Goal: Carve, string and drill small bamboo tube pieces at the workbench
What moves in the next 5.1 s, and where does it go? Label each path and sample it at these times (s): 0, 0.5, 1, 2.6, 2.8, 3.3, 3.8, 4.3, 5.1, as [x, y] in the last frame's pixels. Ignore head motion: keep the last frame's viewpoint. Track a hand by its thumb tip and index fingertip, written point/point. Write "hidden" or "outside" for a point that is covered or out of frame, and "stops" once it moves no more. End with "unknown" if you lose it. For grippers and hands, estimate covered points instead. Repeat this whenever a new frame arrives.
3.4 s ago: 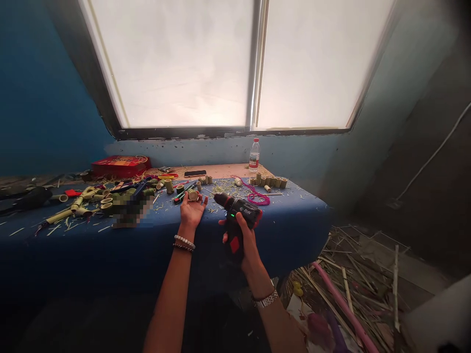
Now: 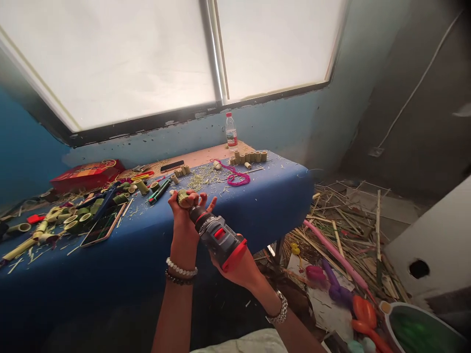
black and red cordless drill: [219, 239] [213, 238] [212, 247] [237, 257] [235, 252] [238, 249] [235, 249] [229, 235] [232, 240]
short green bamboo tube piece: [184, 200] [183, 203] [183, 207] [189, 215] [192, 213] [199, 212] [203, 208] [201, 202] [200, 205]
left hand: [173, 188]/[186, 196] [173, 187]/[187, 199] [176, 195]/[189, 204] [179, 205]/[199, 211] [185, 203]/[202, 208] [194, 202]/[209, 208] [165, 212]/[174, 209] [152, 235]/[154, 233] [187, 203]/[206, 203]
right hand: [207, 259]/[212, 257] [202, 254]/[204, 256] [195, 261]/[201, 262] [204, 269]/[211, 270] [208, 261]/[211, 268] [212, 258]/[215, 266] [210, 254]/[214, 260] [208, 243]/[213, 247] [210, 247]/[209, 248]

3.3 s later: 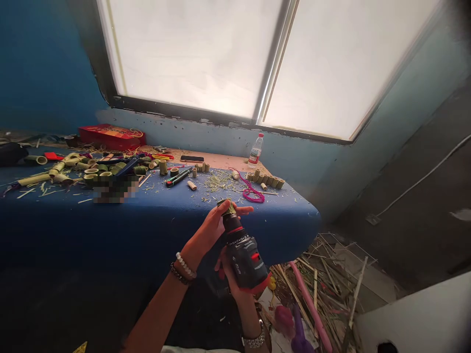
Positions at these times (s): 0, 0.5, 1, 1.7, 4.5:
black and red cordless drill: [246, 258] [244, 257] [240, 241] [243, 247] [244, 259]
short green bamboo tube piece: [229, 210] [225, 207] [223, 201] [224, 203] [227, 208]
left hand: [229, 199]/[237, 210] [192, 197]/[199, 197] [171, 213]/[173, 212] [218, 198]/[228, 204] [223, 198]/[234, 206]
right hand: [221, 256]/[217, 265] [222, 252]/[218, 259] [220, 241]/[218, 247] [223, 245]/[217, 246] [225, 257]/[219, 262]

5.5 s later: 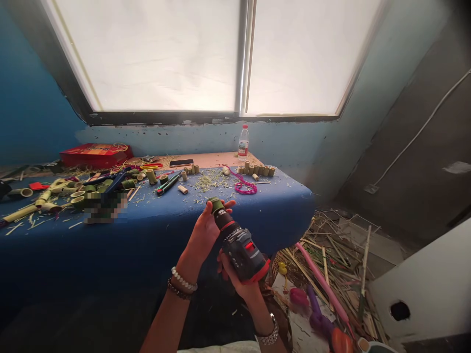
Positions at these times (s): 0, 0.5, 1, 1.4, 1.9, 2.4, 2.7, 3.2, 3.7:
black and red cordless drill: [243, 253] [259, 252] [250, 258] [244, 263] [248, 260] [248, 254] stops
short green bamboo tube piece: [217, 206] [192, 196] [204, 206] [204, 208] [210, 211] [218, 214] stops
left hand: [211, 199]/[225, 204] [206, 198]/[193, 192] [209, 208]/[206, 199] [208, 210]/[205, 200] [213, 212]/[213, 204] [218, 216]/[221, 209] stops
right hand: [222, 254]/[218, 262] [234, 255]/[227, 258] unknown

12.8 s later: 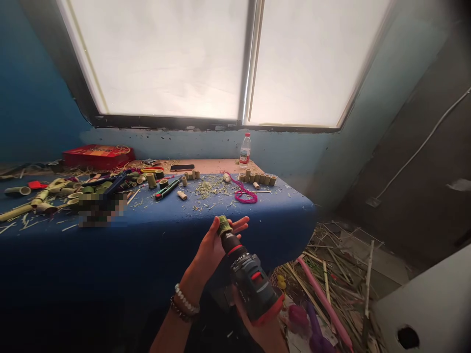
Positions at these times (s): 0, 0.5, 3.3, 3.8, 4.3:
black and red cordless drill: [252, 286] [252, 282] hidden hidden [271, 230]
left hand: [219, 215]/[233, 226] [219, 215]/[233, 226] [132, 175]/[125, 173] [142, 180]/[139, 175] [137, 177]/[139, 185]

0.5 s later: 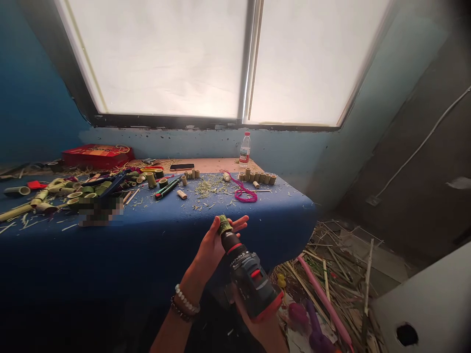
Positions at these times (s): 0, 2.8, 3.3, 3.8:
black and red cordless drill: [252, 281] hidden hidden [271, 229]
left hand: [219, 214]/[233, 225] [132, 174]/[125, 172] [142, 180]/[139, 174] [137, 176]/[138, 185]

